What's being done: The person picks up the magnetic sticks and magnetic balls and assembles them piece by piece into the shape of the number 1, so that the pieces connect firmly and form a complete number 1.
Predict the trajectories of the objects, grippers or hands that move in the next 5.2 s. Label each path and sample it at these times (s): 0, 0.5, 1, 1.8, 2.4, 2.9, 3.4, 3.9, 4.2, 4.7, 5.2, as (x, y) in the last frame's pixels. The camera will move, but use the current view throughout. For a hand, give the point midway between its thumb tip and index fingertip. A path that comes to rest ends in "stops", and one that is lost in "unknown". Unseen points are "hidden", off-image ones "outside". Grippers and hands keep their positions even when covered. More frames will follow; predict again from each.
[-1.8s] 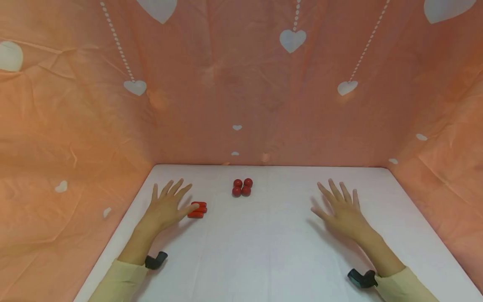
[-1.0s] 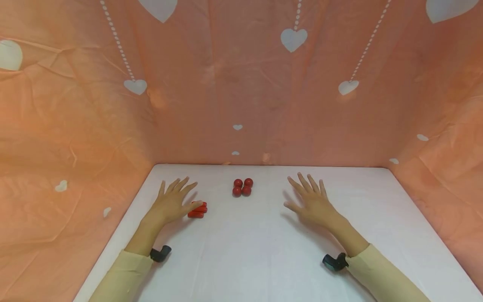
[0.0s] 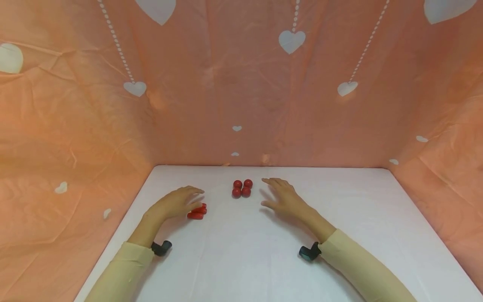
red magnetic ball: (246, 192) (246, 192) (246, 192) (246, 192) (247, 192) (249, 193) (253, 192) (260, 191) (266, 191) (270, 193) (271, 194)
red magnetic stick: (202, 206) (202, 206) (202, 206) (201, 205) (201, 205) (202, 203) (211, 201) (226, 202) (233, 204) (243, 203) (253, 204)
left hand: (200, 199) (199, 203) (197, 205) (196, 206) (196, 206) (198, 205) (209, 203) (223, 205) (230, 206) (240, 206) (250, 208)
right hand: (259, 191) (253, 192) (248, 192) (243, 192) (243, 193) (245, 193) (250, 193) (257, 192) (262, 193) (268, 195) (268, 196)

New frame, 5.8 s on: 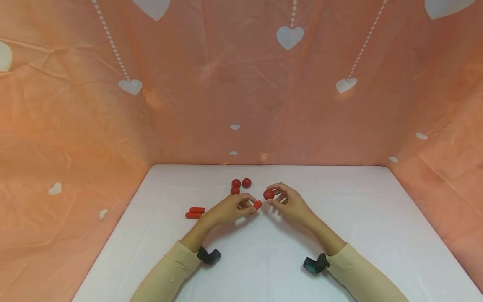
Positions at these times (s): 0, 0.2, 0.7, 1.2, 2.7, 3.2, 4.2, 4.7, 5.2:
left hand: (254, 210) (254, 210) (255, 211) (256, 211) (233, 193) (232, 192) (232, 194) stops

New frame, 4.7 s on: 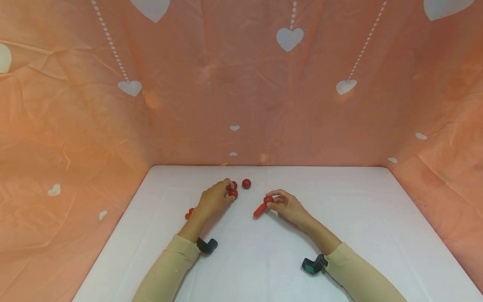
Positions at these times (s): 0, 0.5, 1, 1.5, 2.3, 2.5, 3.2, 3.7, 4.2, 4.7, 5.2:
red magnetic ball: (233, 194) (234, 196) (240, 200) (246, 204) (250, 208) (251, 209) (252, 210) (251, 209) (251, 209) stops
left hand: (231, 195) (232, 198) (238, 202) (244, 206) (248, 211) (249, 212) (251, 214) (250, 213) (250, 212) stops

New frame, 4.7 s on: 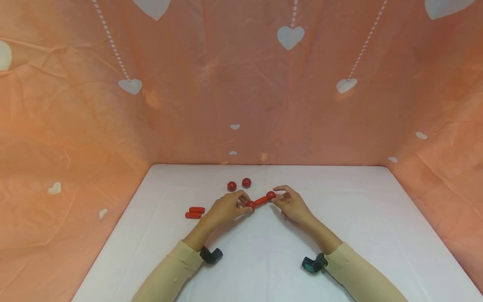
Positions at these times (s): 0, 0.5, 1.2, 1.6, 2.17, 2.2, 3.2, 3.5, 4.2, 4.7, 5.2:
red magnetic ball: (250, 205) (251, 204) (255, 207) (257, 207) (260, 207) stops
left hand: (248, 208) (248, 208) (251, 210) (253, 209) (254, 208) (254, 208) (237, 201) (227, 201) (205, 202) (197, 207) (195, 210)
right hand: (270, 196) (265, 198) (259, 205) stops

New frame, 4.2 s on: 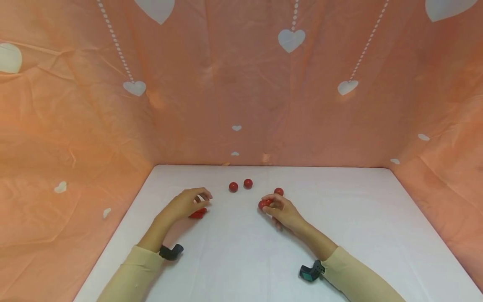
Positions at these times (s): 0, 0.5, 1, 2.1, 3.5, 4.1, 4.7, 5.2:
red magnetic stick: (201, 211) (201, 211) (200, 210) (200, 209) (224, 206) (237, 206) (245, 210) (250, 212)
left hand: (207, 202) (200, 207) (197, 210) (197, 210) (221, 209) (235, 210) (242, 213) (247, 216)

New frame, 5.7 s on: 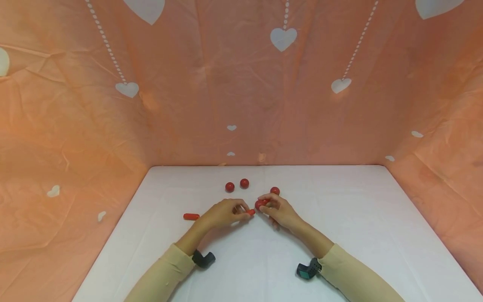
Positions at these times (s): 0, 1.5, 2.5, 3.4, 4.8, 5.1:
left hand: (247, 217) (249, 214) (234, 197) (228, 187) stops

